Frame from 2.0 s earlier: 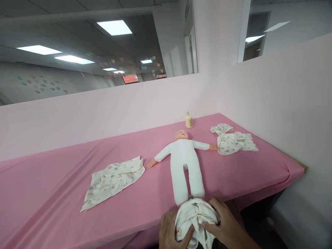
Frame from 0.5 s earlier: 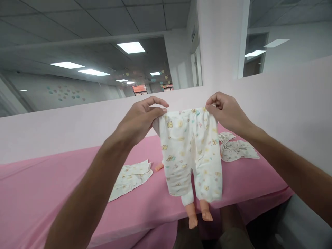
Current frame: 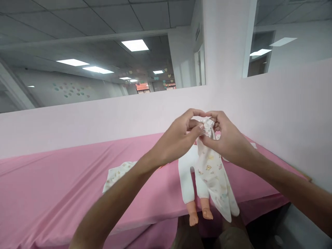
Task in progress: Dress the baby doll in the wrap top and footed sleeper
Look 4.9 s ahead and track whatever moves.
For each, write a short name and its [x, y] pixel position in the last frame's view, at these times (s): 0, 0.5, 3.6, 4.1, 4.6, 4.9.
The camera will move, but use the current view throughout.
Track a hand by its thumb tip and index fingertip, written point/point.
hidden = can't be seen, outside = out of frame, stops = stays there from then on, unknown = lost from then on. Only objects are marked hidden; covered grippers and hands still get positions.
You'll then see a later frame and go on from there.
white baby pants with yellow print: [214, 169] [213, 150] [135, 156] stops
white wrap top with green print: [253, 146] [253, 146] [253, 146] [233, 140] [218, 138] [185, 154]
left hand: [205, 126]/[202, 116] [217, 180]/[213, 166] unknown
right hand: [202, 134]/[204, 116] [215, 105]/[217, 97] [237, 159]/[236, 156] [244, 151]/[240, 150] [216, 122]/[213, 122] [201, 125]/[200, 132]

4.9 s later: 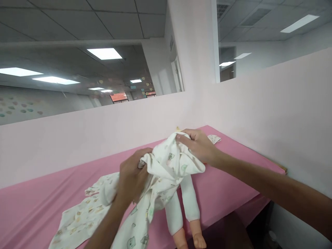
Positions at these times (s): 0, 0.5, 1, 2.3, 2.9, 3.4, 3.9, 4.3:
white wrap top with green print: [163, 173] [174, 173] [178, 179] [180, 197] [223, 234] [192, 202] [185, 182] [154, 213]
left hand: [153, 158]/[154, 152] [141, 147]/[137, 148] [139, 148]/[138, 146] [130, 186]/[137, 183] [103, 214]/[111, 209] [210, 230]/[201, 200] unknown
right hand: [178, 135]/[178, 143] [183, 126]/[180, 133] [199, 131]/[195, 133] [216, 173]/[218, 178] [204, 157]/[201, 155] [169, 152]/[164, 152] [193, 110]/[187, 111] [202, 143]/[203, 143]

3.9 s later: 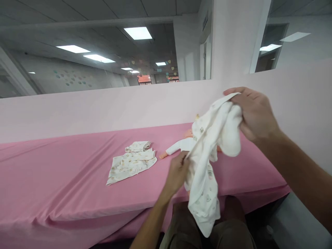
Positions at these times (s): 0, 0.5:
white wrap top with green print: [210, 152] [187, 165]
right hand: [230, 97]/[224, 97] [229, 127]/[229, 128]

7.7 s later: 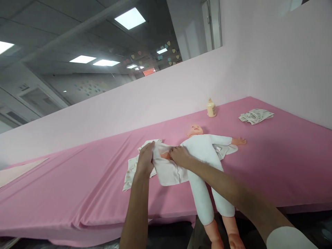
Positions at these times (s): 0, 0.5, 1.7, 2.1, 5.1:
white wrap top with green print: [172, 170] [180, 169] [213, 158] [215, 153] [225, 153]
baby doll with white body: [202, 155] [204, 152] [209, 155] [207, 156] [204, 160]
left hand: [156, 142]/[155, 147] [178, 137]/[177, 141] [220, 137]/[215, 134] [217, 139]/[213, 135] [228, 138]/[223, 138]
right hand: [172, 157]/[171, 155] [182, 156]/[181, 158] [221, 139]/[224, 138] [229, 128]/[230, 130] [234, 128]/[234, 126]

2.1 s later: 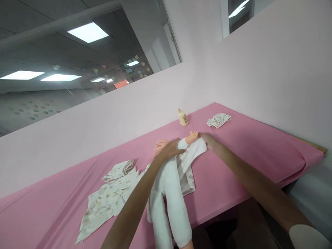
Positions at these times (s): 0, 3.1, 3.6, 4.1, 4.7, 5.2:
white wrap top with green print: [187, 165] [195, 162] [193, 164] [190, 162] [177, 164] [177, 166]
baby doll with white body: [168, 176] [170, 180] [169, 180] [169, 181] [161, 186] [161, 186]
left hand: [185, 151]/[182, 147] [196, 147]/[194, 148] unknown
right hand: [197, 136]/[198, 139] [199, 137]/[200, 135] [192, 147]/[188, 144] [195, 164]/[189, 153] [180, 180]/[173, 185] [179, 186]/[178, 186]

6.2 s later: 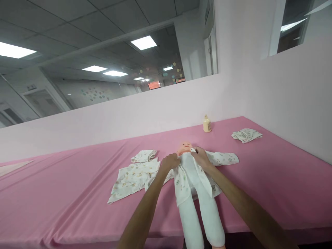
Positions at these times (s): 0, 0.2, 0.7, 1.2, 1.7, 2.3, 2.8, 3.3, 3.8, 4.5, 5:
left hand: [178, 160]/[176, 161] [175, 159]/[174, 160] [179, 150]/[181, 154] [186, 153]/[187, 155] [186, 155]/[188, 156] [187, 154]/[189, 157] [187, 154]/[190, 158] [180, 162]/[182, 162] [176, 162]/[180, 160] [179, 161]/[179, 164] [181, 158]/[182, 158]
right hand: [193, 152]/[195, 154] [195, 153]/[195, 155] [196, 151]/[196, 155] [193, 150]/[192, 155] [190, 155]/[186, 155] [191, 157]/[186, 160] [192, 159]/[185, 156] [197, 161]/[194, 163] [196, 159]/[193, 161] [196, 158]/[194, 160] [197, 158]/[198, 161]

